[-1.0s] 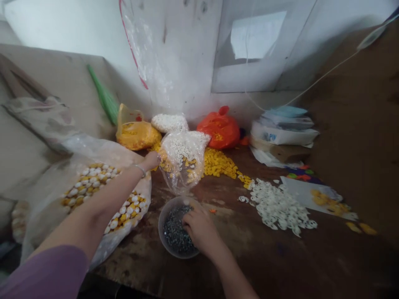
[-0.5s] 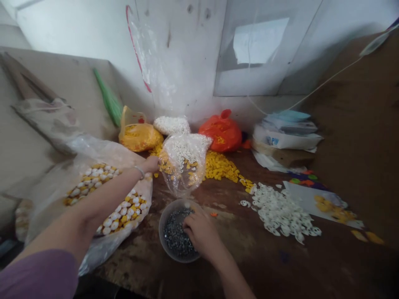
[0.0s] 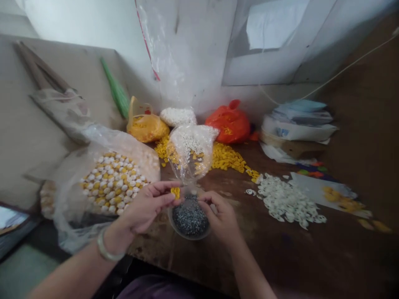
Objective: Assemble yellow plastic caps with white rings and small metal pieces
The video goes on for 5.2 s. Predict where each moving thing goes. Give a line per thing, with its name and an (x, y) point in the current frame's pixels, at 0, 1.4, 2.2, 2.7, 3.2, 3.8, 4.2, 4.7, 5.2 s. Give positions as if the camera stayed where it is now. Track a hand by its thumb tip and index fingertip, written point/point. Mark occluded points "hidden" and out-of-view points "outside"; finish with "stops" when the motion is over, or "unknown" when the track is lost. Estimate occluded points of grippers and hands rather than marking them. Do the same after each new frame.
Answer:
yellow plastic cap: (176, 193) (181, 188) (184, 184) (184, 185) (184, 184) (183, 182) stops
yellow plastic cap: hidden hidden hidden hidden (214, 175) (186, 180) (182, 181) stops
left hand: (178, 197)/(179, 184) (184, 192)/(186, 189) (184, 185)/(185, 181) (183, 184)/(185, 179) (183, 183)/(184, 180) (183, 183)/(183, 181) (184, 183)/(183, 181) (184, 183)/(184, 181) (181, 184)/(180, 179)
right hand: (201, 201)/(199, 205) (190, 190)/(180, 186) (226, 170)/(222, 167) (229, 178)/(225, 174) (211, 172)/(211, 174) (186, 179)/(186, 180) (185, 180)/(182, 182) (187, 181)/(183, 183) (180, 187)/(181, 176)

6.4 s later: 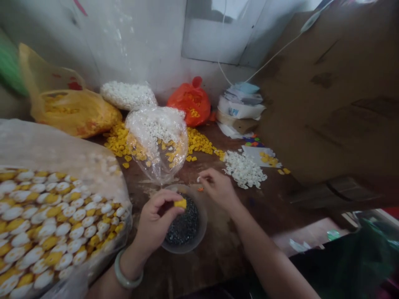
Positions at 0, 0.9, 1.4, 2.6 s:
yellow plastic cap: (180, 203) (176, 207) (161, 190) (162, 191)
yellow plastic cap: (181, 203) (176, 206) (161, 189) (162, 190)
small white plastic ring: (199, 179) (182, 204) (166, 190) (167, 190)
left hand: (180, 206)/(181, 200) (176, 207)/(182, 205) (165, 188)/(166, 185) (171, 195)/(164, 187)
right hand: (202, 178)/(199, 179) (180, 209)/(184, 186) (170, 149)/(164, 148) (174, 187)/(161, 183)

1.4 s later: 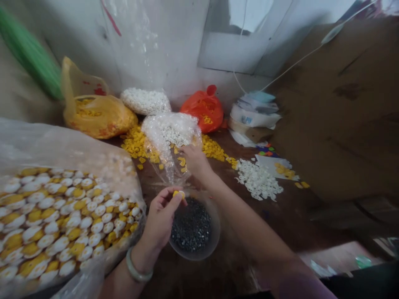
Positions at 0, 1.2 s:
left hand: (182, 192)/(181, 189) (187, 200)/(180, 191)
right hand: (184, 154)/(178, 153) (189, 192)/(178, 187)

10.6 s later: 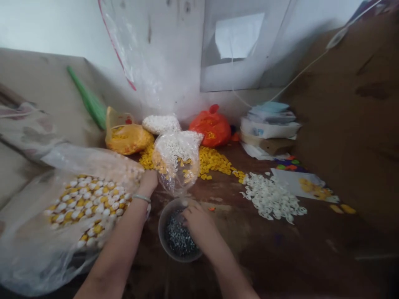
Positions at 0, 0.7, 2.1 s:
yellow plastic cap: hidden (173, 194) (179, 202)
right hand: (185, 220)/(182, 220) (183, 205)/(181, 208) (187, 206)/(177, 197)

